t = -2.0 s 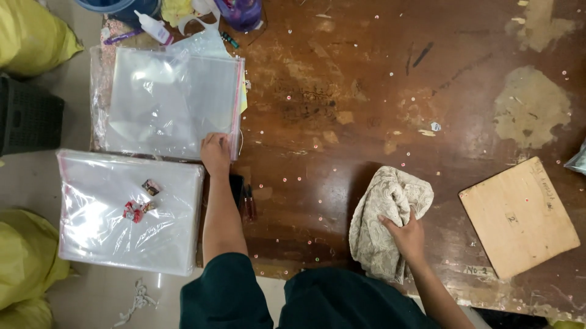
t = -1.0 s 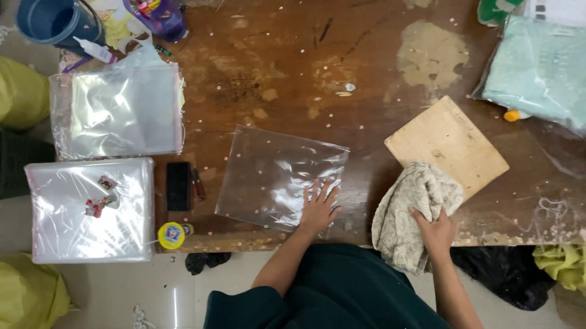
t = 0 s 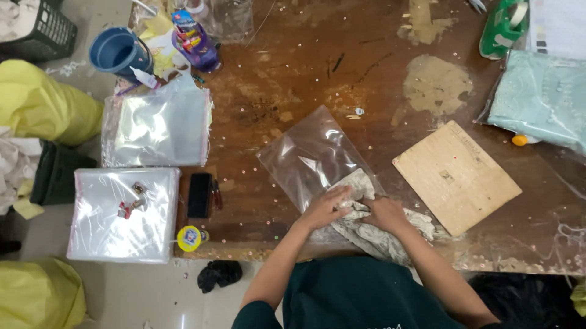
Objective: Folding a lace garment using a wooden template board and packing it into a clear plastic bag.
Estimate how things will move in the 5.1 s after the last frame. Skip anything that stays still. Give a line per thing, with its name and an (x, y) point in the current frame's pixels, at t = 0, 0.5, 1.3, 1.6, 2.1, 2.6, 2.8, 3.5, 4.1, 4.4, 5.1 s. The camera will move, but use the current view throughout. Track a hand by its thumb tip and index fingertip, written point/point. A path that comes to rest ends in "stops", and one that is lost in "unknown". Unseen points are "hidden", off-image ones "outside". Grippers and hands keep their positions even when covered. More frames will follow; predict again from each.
folded cream lace garment: (375, 218) (340, 208) (336, 192) (340, 195) (338, 193) (346, 200) (347, 203) (336, 198) (309, 176) (311, 175) (311, 169)
clear plastic bag: (320, 169) (308, 174) (326, 167) (336, 184) (329, 182) (333, 189) (337, 191) (326, 186) (313, 179) (314, 179) (313, 173)
left hand: (349, 209)/(354, 194) (343, 217)/(346, 208) (317, 182)/(326, 183) (304, 190)/(296, 182) (328, 185)/(323, 171) (330, 187)/(327, 172) (332, 189)/(328, 174) (353, 240)/(360, 227) (319, 217)/(295, 208) (317, 215)/(299, 207) (322, 198)/(303, 181)
right hand: (360, 221)/(360, 204) (339, 219)/(342, 218) (329, 183)/(345, 172) (329, 193)/(345, 185) (334, 181)/(345, 163) (337, 255)/(324, 243) (330, 257)/(319, 244) (346, 245)/(355, 213) (328, 212)/(338, 185) (339, 203)/(356, 181) (353, 200)/(359, 189)

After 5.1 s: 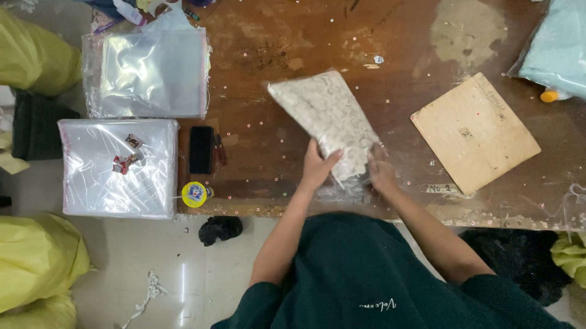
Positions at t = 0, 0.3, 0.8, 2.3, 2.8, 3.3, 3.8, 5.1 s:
folded cream lace garment: (328, 120) (340, 115) (322, 101) (314, 121) (313, 124) (316, 119) (310, 120) (315, 117)
clear plastic bag: (330, 124) (340, 117) (323, 108) (316, 125) stops
left hand: (346, 149)/(322, 132) (380, 158)/(373, 132) (304, 170)/(298, 141) (294, 183)/(297, 186) (297, 180)/(301, 184) (299, 180)/(304, 183) (287, 179)/(290, 182) (275, 177)/(277, 174)
right hand: (369, 154)/(374, 143) (351, 178)/(341, 179) (343, 176)/(350, 151) (304, 195)/(300, 191) (299, 196)/(303, 193) (307, 192)/(309, 190) (325, 196)/(325, 193) (521, 196)/(537, 184)

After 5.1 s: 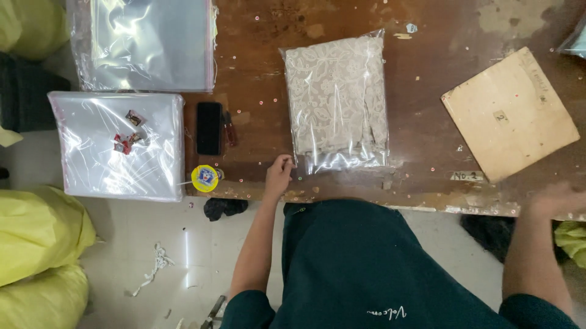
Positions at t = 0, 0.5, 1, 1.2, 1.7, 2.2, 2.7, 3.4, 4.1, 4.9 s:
folded cream lace garment: (336, 96) (338, 97) (346, 110) (347, 104) (351, 102) (351, 100) (348, 104) (378, 107) (380, 77) (386, 105)
clear plastic bag: (336, 103) (343, 104) (347, 112) (347, 105) (354, 103) (353, 100) (349, 103) (377, 108) (380, 73) (387, 104)
left hand: (290, 162)/(292, 159) (305, 175)/(305, 174) (269, 157)/(271, 162) (325, 180)/(320, 164) (310, 178)/(313, 171) (318, 171)/(313, 170) (306, 149)/(302, 150) (386, 145)/(384, 140) (367, 126)/(371, 104) (326, 145)/(332, 137)
right hand: (550, 186)/(571, 174) (390, 164)/(387, 163) (411, 132)/(409, 132) (412, 139)/(413, 140) (402, 165)/(404, 165) (401, 158)/(404, 159) (398, 143)/(406, 141) (350, 174)/(348, 174) (369, 128)/(372, 107) (364, 178)/(346, 172)

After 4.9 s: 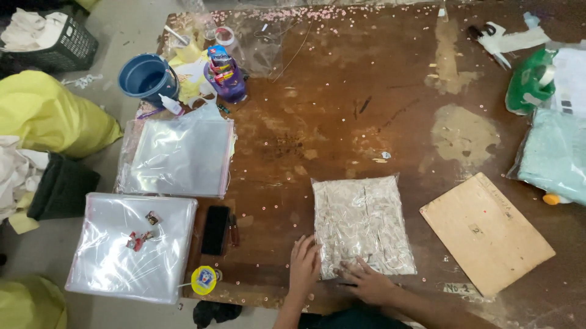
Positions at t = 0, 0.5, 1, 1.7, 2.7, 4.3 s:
folded cream lace garment: (363, 227) (399, 7) (399, 7) hidden hidden hidden
clear plastic bag: (363, 227) (399, 7) (399, 7) hidden hidden hidden
left hand: (317, 255)/(323, 248) (325, 286)/(329, 281) (336, 284)/(341, 273) outside outside outside
right hand: (356, 289)/(338, 282) (352, 170)/(349, 164) outside/(379, 312) outside outside outside

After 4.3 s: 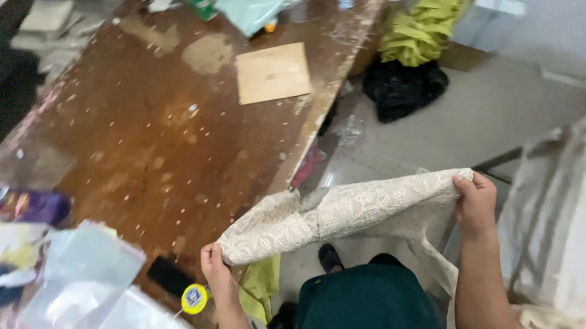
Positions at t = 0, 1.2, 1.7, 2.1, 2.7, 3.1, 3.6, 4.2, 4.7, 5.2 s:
cream lace garment with sleeves: (343, 212) (47, 60) (187, 129) (198, 125) (207, 129) (201, 124) (201, 128) (196, 134) stops
wooden template board: (273, 73) (273, 73) (273, 73) (273, 73) (273, 73) (273, 54) (271, 66) (231, 21) (195, 131) (174, 121)
left hand: (215, 246)/(219, 249) outside (187, 222)/(186, 227) (201, 223)/(205, 230) (218, 231)/(222, 235) (220, 173)/(206, 176) (256, 162)/(242, 152) (231, 165)/(228, 159) (180, 157)/(176, 161) (161, 152)/(157, 154)
right hand: (455, 178)/(454, 180) outside (272, 91)/(280, 92) (283, 88)/(288, 92) (304, 98)/(305, 100) (276, 48)/(280, 44) (266, 61)/(283, 44) (242, 18)/(245, 21) (206, 109)/(210, 104) (198, 140)/(187, 134)

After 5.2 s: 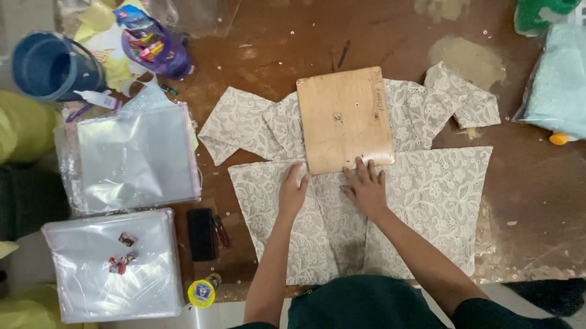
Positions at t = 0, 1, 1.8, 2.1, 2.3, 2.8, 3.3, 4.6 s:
cream lace garment with sleeves: (353, 187) (344, 207) (355, 202) (380, 221) (380, 206) (370, 191) (379, 193) (397, 215)
left hand: (306, 176)/(300, 164) (262, 279)/(250, 266) (266, 276)/(255, 261) (332, 290)/(326, 260) (345, 276)/(345, 258) (288, 255)/(270, 241) (325, 274)/(313, 242) (332, 304)/(334, 285)
right hand: (344, 188)/(343, 168) (294, 211)/(299, 188) (265, 257)/(264, 242) (302, 240)/(300, 214) (360, 227)/(363, 210) (270, 190)/(272, 181) (295, 165)/(301, 145) (364, 294)/(359, 287)

